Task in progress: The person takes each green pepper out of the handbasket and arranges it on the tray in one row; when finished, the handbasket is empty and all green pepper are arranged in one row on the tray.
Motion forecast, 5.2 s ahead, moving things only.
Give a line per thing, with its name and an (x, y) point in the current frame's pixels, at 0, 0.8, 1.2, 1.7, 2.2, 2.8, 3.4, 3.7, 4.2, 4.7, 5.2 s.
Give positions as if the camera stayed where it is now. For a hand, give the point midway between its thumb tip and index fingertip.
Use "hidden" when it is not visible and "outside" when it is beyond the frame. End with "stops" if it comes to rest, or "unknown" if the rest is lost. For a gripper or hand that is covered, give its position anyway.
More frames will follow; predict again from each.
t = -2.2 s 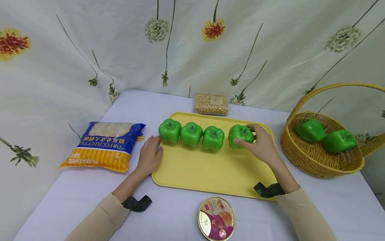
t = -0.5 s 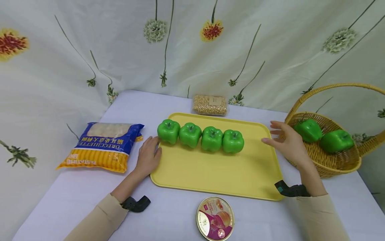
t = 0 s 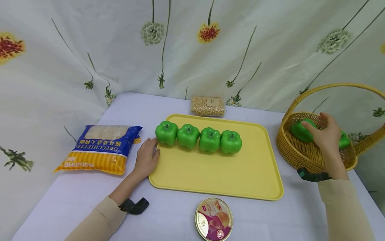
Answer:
green bell pepper: (304, 131) (304, 130) (304, 130) (302, 130) (300, 130) (308, 127) (308, 123) (281, 130) (257, 140) (252, 144) (251, 144)

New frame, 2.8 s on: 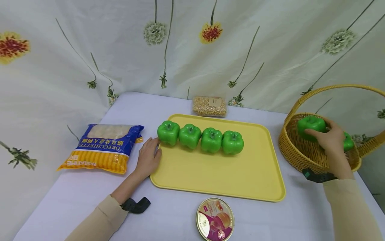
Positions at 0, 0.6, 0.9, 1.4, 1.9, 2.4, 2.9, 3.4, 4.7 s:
green bell pepper: (311, 128) (311, 124) (284, 131) (259, 141) (254, 145) stops
right hand: (309, 123) (309, 124) (282, 131) (255, 141) (250, 144) (251, 143) (266, 139) (322, 126) (336, 129)

